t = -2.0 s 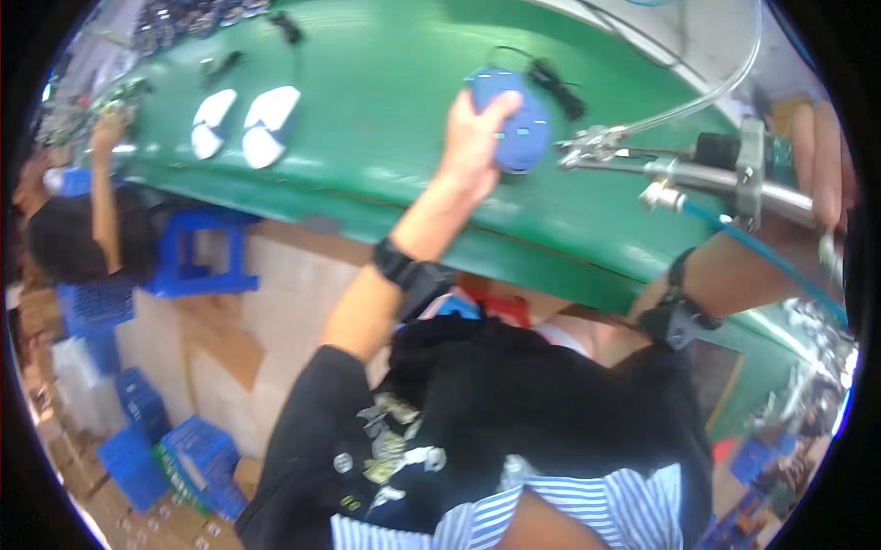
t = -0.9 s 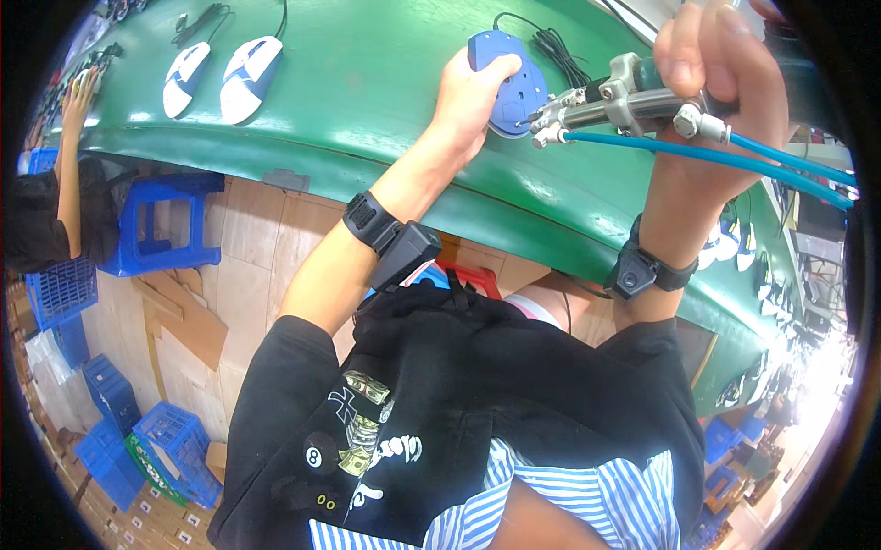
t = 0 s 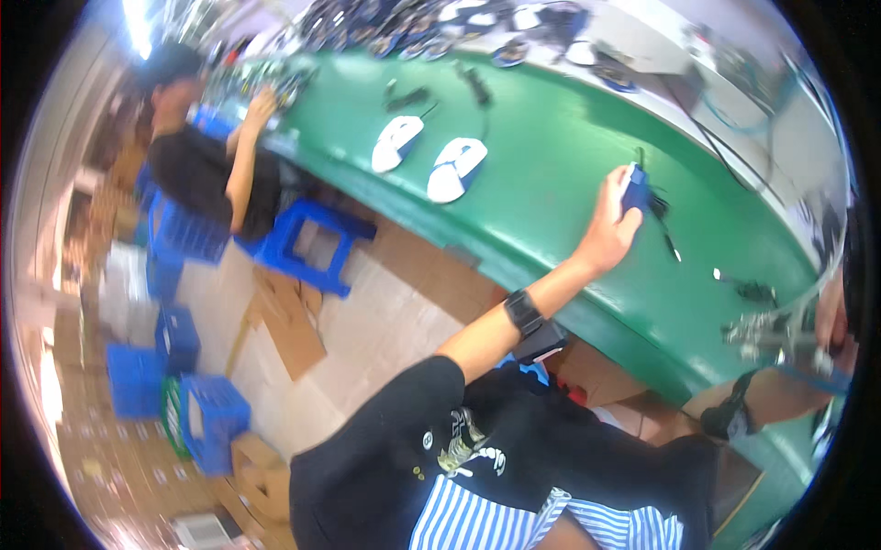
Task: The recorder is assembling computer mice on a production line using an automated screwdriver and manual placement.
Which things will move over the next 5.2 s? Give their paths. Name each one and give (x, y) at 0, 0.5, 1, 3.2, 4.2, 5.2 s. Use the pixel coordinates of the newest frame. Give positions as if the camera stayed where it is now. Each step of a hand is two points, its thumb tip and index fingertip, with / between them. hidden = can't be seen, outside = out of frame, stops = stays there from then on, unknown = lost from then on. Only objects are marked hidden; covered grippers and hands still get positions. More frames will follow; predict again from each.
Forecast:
automatic screwdriver with blue air hoses: (796, 334) (807, 292) (784, 225) (613, 131) (601, 152) (645, 181)
white and blue wired mouse: (635, 190) (645, 232) stops
white and blue wired mouse: (456, 169) (456, 169) (456, 169) (563, 237) (548, 226) (535, 218)
left hand: (636, 210)/(630, 175) (584, 120)/(573, 91) (493, 157)/(458, 114) (549, 215)/(591, 220) (542, 199)/(585, 205) (528, 187)/(570, 188)

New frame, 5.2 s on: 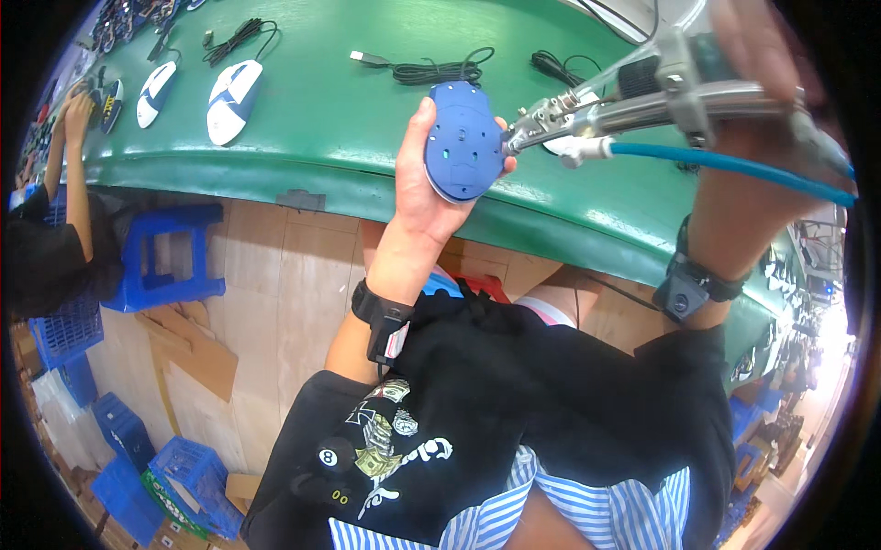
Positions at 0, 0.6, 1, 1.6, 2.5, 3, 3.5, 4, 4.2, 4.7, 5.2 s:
automatic screwdriver with blue air hoses: (674, 94) (606, 106) (596, 78) (583, 134) (756, 194) (698, 171) (664, 135) outside outside outside outside
white and blue wired mouse: (463, 142) (454, 141) (444, 141) (430, 136) (465, 47) (485, 70) stops
white and blue wired mouse: (234, 102) (234, 102) (234, 102) (234, 102) (234, 102) (248, 83) (275, 100) (357, 134) (351, 135) (347, 133) (340, 132)
left hand: (422, 101)/(477, 90) (418, 100)/(470, 89) (409, 100)/(461, 97) (403, 89)/(455, 91) (487, 71)/(447, 18) (286, 99)/(259, 52) (295, 90)/(316, 66) (329, 119)/(394, 103) (325, 120)/(393, 103) (322, 118)/(393, 102) (321, 114)/(387, 99)

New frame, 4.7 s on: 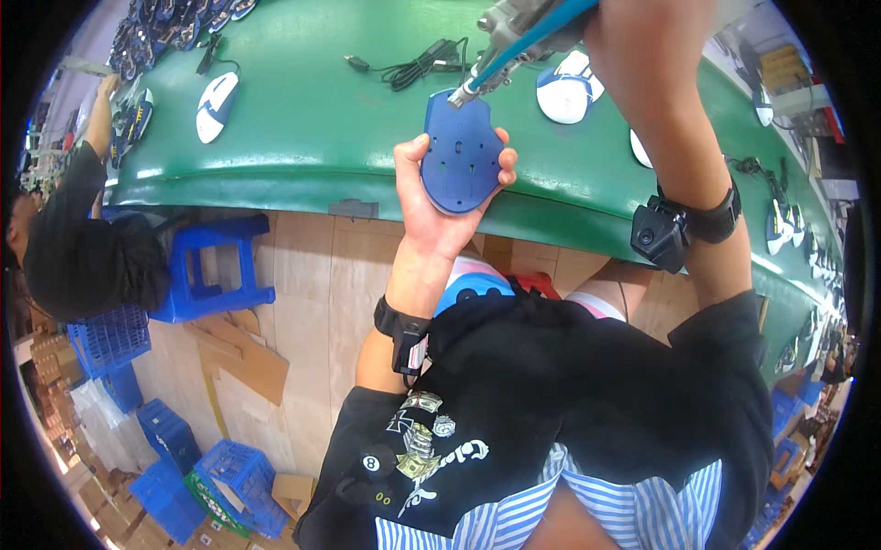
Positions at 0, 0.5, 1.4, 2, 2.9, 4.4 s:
automatic screwdriver with blue air hoses: (523, 22) (484, 13) (456, 35) (400, 62) hidden (419, 116)
white and blue wired mouse: (461, 151) (453, 150) (439, 151) (427, 151) (415, 143) (404, 145)
left hand: (416, 133)/(482, 116) (414, 129)/(476, 113) (395, 118)/(454, 101) (387, 122)/(446, 106) (366, 115)/(423, 93) (359, 108)/(402, 87)

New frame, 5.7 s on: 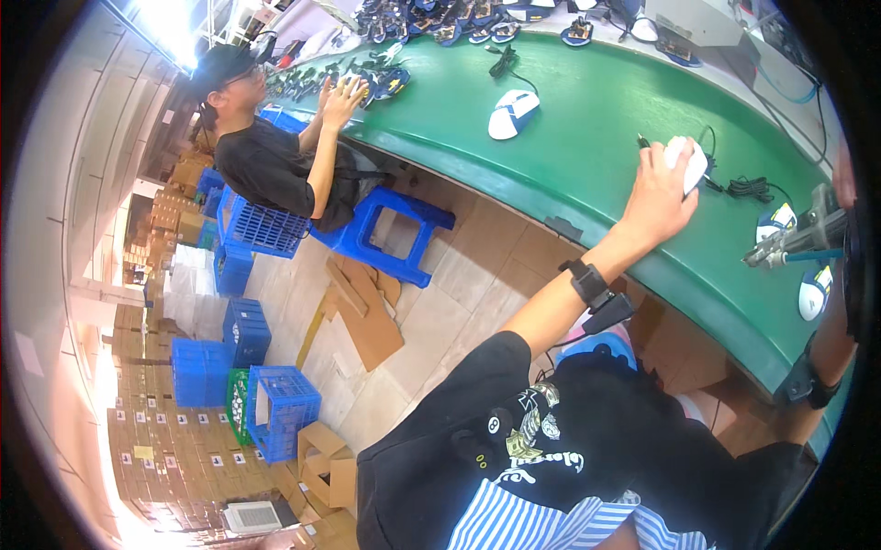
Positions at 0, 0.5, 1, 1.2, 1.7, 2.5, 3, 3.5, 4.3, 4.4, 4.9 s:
automatic screwdriver with blue air hoses: hidden (816, 223) (821, 240) (822, 252) (735, 110) (638, 74) (628, 72) (645, 73) (640, 86) (634, 94) (626, 59)
white and blue wired mouse: (686, 164) (682, 184) stops
white and blue wired mouse: (512, 114) (512, 114) (503, 102) (531, 105) (624, 173) (618, 172) (615, 171) (616, 171) (613, 169) stops
left hand: (688, 191)/(681, 142) (553, 117)/(532, 71) (509, 114)/(509, 92) (531, 122)/(537, 100) (579, 144)/(622, 151) unknown

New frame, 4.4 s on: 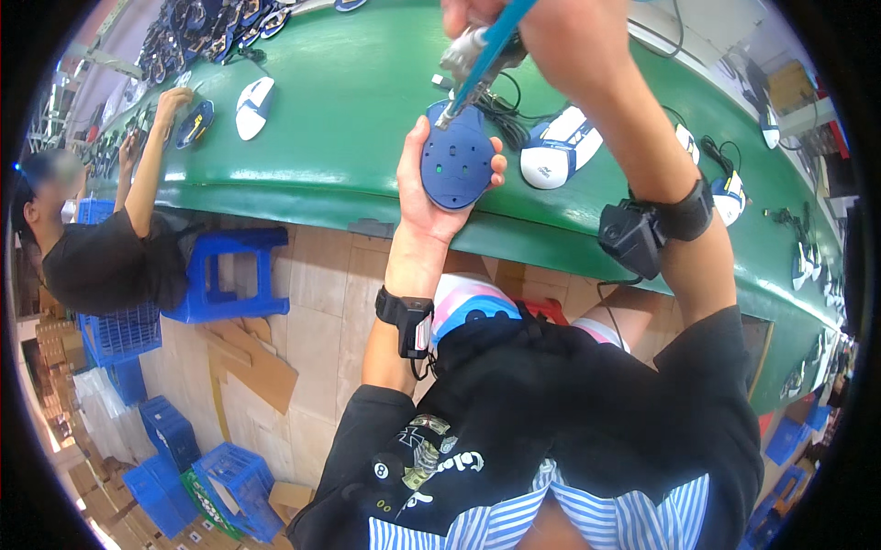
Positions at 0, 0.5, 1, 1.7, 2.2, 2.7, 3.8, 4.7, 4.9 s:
automatic screwdriver with blue air hoses: (482, 52) outside (442, 25) (387, 71) (400, 87) (474, 49) (460, 65) (415, 130) (418, 132)
white and blue wired mouse: (457, 154) (460, 149) (457, 153) (446, 147) (447, 149) (436, 142) (429, 135) stops
left hand: (416, 122)/(472, 120) (410, 115)/(466, 112) (411, 118)/(462, 109) (407, 126)/(455, 110) (405, 128)/(454, 114) (389, 118)/(443, 107) (385, 113)/(436, 100) (378, 106)/(430, 95) (380, 107)/(430, 95)

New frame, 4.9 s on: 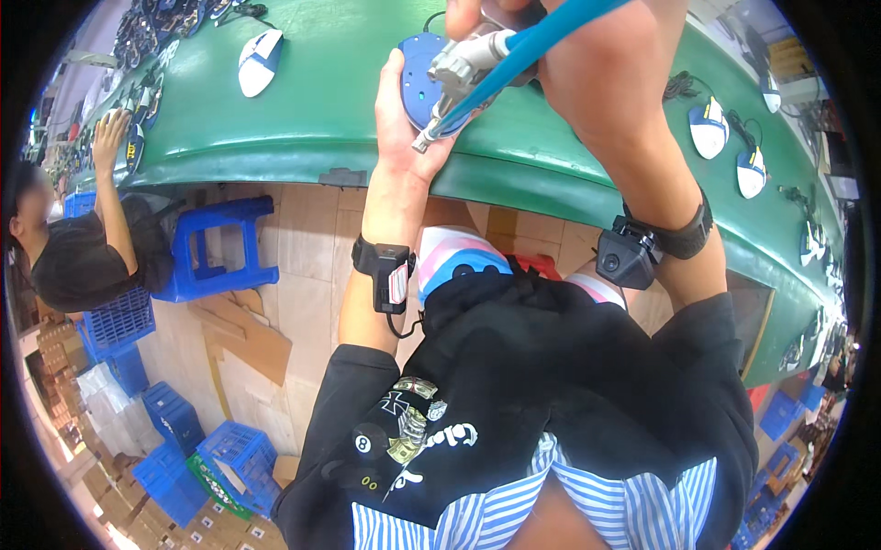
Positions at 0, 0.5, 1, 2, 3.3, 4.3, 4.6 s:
automatic screwdriver with blue air hoses: (482, 58) (487, 59) (664, 52) hidden (834, 171) hidden hidden
white and blue wired mouse: (432, 85) (437, 85) (529, 67) outside (578, 47) (578, 47) hidden
white and blue wired mouse: (259, 62) (259, 62) (259, 62) (259, 62) (230, 85) outside outside
left hand: (389, 56)/(442, 44) (391, 61)/(444, 48) (483, 26)/(537, 26) (540, 2)/outside (269, 69)/(260, 39) outside outside

